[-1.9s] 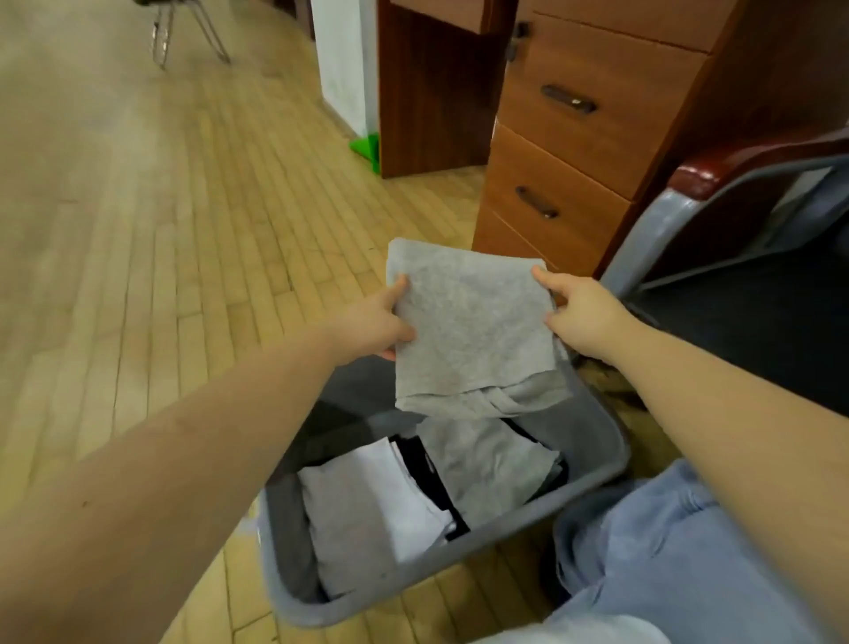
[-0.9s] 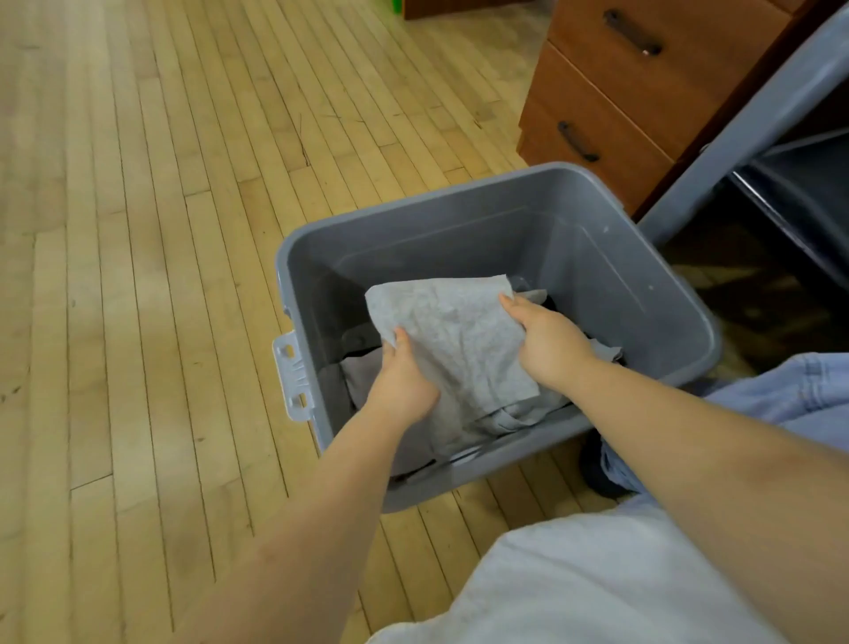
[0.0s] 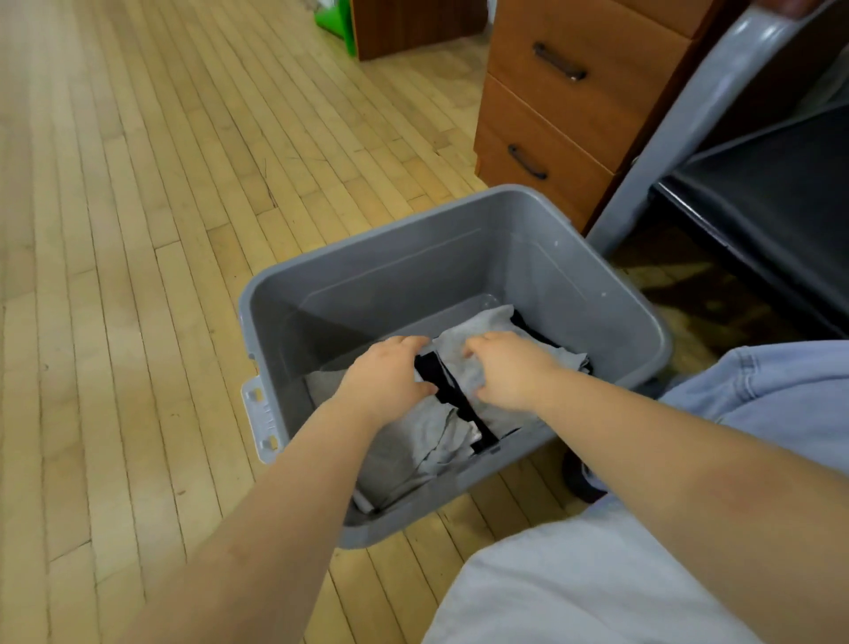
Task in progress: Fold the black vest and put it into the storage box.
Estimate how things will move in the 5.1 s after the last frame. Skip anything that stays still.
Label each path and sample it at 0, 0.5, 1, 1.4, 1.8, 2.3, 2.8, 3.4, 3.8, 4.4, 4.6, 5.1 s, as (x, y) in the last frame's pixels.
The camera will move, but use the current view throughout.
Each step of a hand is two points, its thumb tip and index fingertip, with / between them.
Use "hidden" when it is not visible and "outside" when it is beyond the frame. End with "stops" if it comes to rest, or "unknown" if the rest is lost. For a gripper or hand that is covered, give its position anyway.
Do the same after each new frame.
left hand: (435, 383)/(426, 333) (721, 274)/(710, 247) outside outside outside outside unknown
right hand: (475, 384)/(461, 348) (726, 276)/(725, 251) outside outside outside outside unknown

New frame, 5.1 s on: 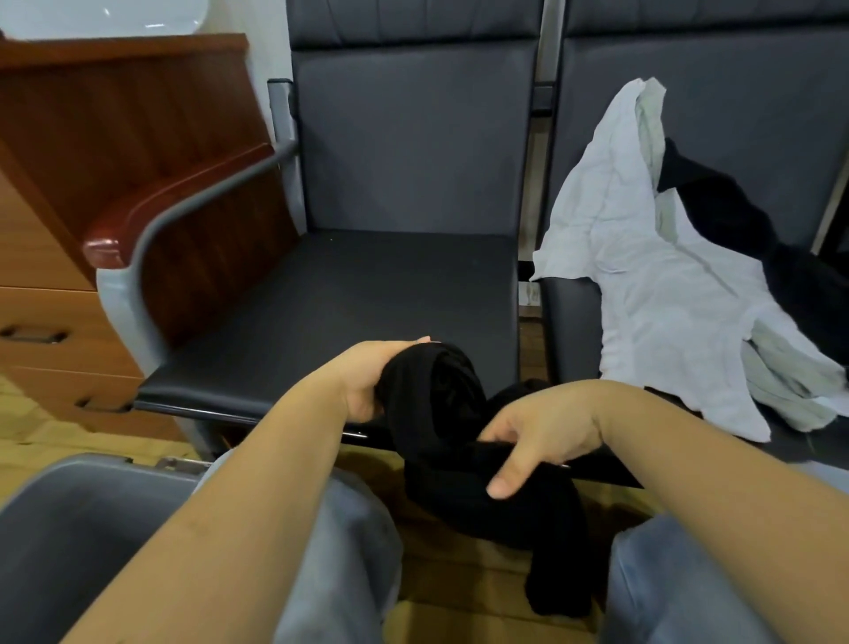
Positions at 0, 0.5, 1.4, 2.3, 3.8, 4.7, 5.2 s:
black vest: (467, 458) (465, 448) (492, 431) (468, 486) (502, 536) (498, 502) (455, 464)
left hand: (434, 344)/(443, 363) (442, 327)/(459, 320) (466, 346)/(473, 355) (401, 321)/(406, 326) (474, 293)/(487, 326) (511, 355)/(499, 372) (433, 333)/(426, 337)
right hand: (494, 495)/(470, 490) (455, 439)/(447, 411) (491, 321)/(464, 357) (452, 556)/(450, 532) (544, 355)/(574, 377) (532, 240)/(514, 284) (596, 255)/(562, 273)

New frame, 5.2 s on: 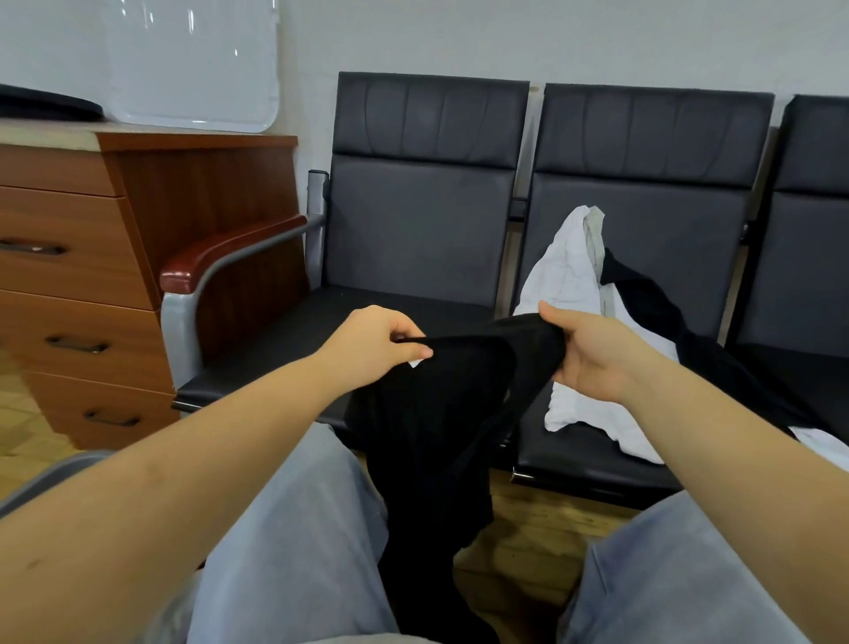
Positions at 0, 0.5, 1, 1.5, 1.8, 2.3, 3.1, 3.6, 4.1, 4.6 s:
black vest: (435, 458) (459, 456) (448, 444) (437, 423) (422, 415) (417, 438) (420, 391) (418, 398) (420, 410) (417, 410)
left hand: (433, 347)/(427, 349) (355, 342)/(357, 357) (359, 289)/(373, 277) (331, 274)/(347, 252) (337, 311)/(344, 282) (410, 380)/(388, 344) (396, 318)/(383, 295) (399, 327)/(380, 329) (357, 366)/(343, 351) (345, 375)/(318, 373)
right hand: (531, 307)/(513, 317) (570, 287)/(555, 287) (571, 278)/(556, 276) (550, 266)/(536, 272) (497, 311)/(499, 304) (439, 371)/(457, 347) (437, 320)/(445, 303) (437, 328)/(446, 336) (482, 369)/(468, 352) (484, 362)/(487, 358)

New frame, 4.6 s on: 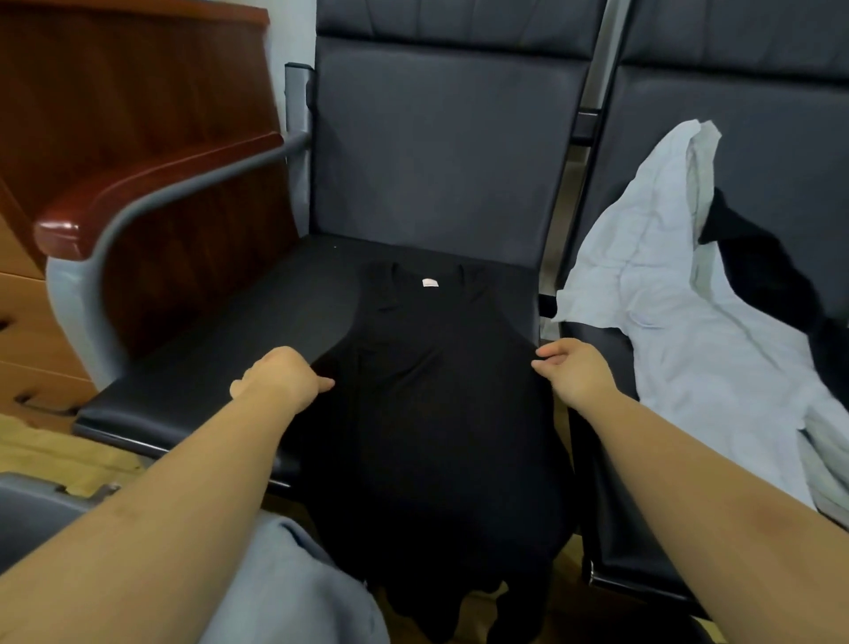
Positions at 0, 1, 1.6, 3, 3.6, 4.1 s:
black vest: (435, 432) (452, 465) (445, 478) (511, 514) (483, 507) (460, 543)
left hand: (332, 381)/(295, 374) (380, 381)/(352, 387) (249, 373)/(216, 380) (556, 433)/(571, 414) (413, 401)/(405, 414) (343, 400)/(361, 395)
right hand: (534, 362)/(538, 355) (532, 452)/(570, 469) (615, 443)/(649, 469) (559, 384)/(546, 411) (583, 377)/(582, 385) (594, 526)/(552, 455)

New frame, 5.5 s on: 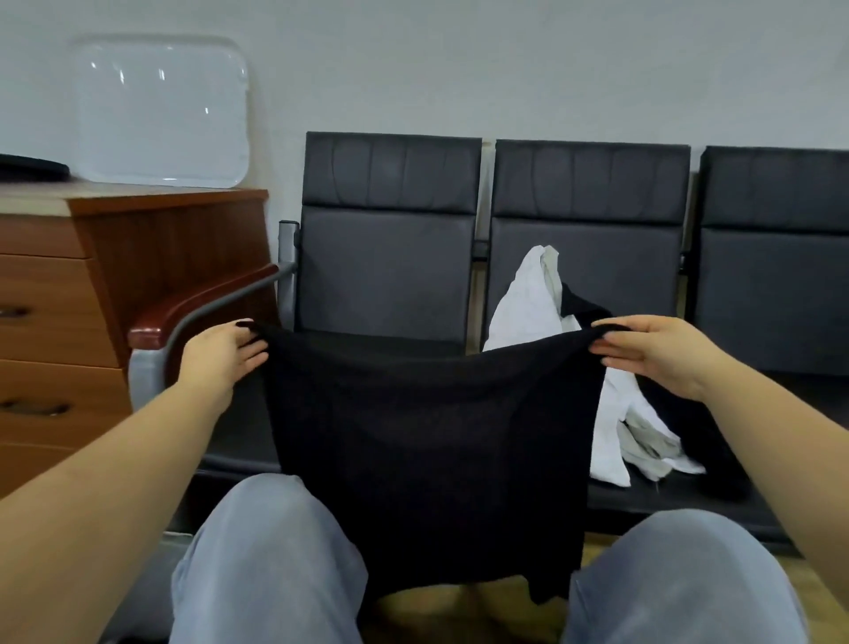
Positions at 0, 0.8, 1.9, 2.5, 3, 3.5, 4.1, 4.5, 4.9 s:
black vest: (435, 458) (373, 392) (347, 376) (344, 400) (335, 403) (339, 404) (340, 405) (347, 401) (369, 392)
left hand: (244, 334)/(257, 327) (198, 265)/(206, 240) (210, 314)/(216, 295) (202, 416)/(209, 417) (228, 417)/(213, 419) (221, 404)/(234, 406) (199, 403)/(206, 432) (212, 400)/(214, 388) (253, 355)/(245, 342)
right hand: (602, 338)/(590, 331) (510, 269)/(512, 258) (487, 321)/(476, 308) (480, 417)/(484, 423) (334, 421)/(333, 415) (224, 434)/(230, 403) (226, 403)/(229, 411) (236, 390)/(237, 399) (313, 359)/(312, 381)

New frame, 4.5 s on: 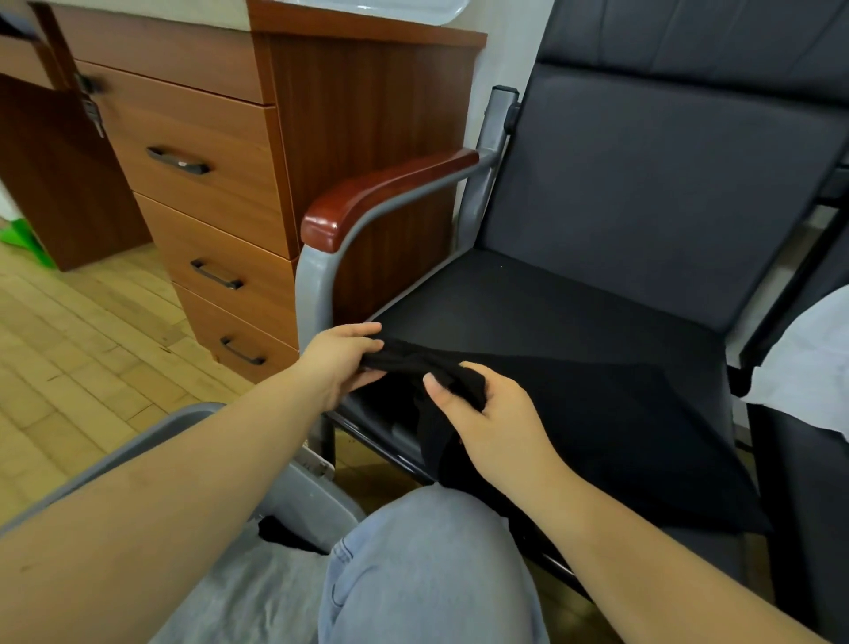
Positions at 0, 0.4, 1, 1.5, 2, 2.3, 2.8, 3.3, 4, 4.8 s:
black vest: (584, 432) (628, 432) (651, 453) (630, 450) (619, 449) (647, 455) (699, 515) (629, 382) (147, 432) outside
left hand: (381, 345)/(385, 325) (444, 298)/(436, 273) (659, 340)/(631, 318) (621, 361)/(626, 337) (556, 410)/(511, 415) (570, 420)/(545, 361) (608, 480)/(606, 408) (509, 361)/(501, 261) outside outside
right hand: (426, 373)/(425, 390) (561, 359)/(548, 398) (783, 442)/(789, 448) (712, 419)/(726, 410) (694, 428)/(721, 466) (742, 438)/(741, 463) (809, 495)/(762, 448) (775, 336)/(719, 272) (288, 359)/(252, 299) (207, 615)/(154, 558)

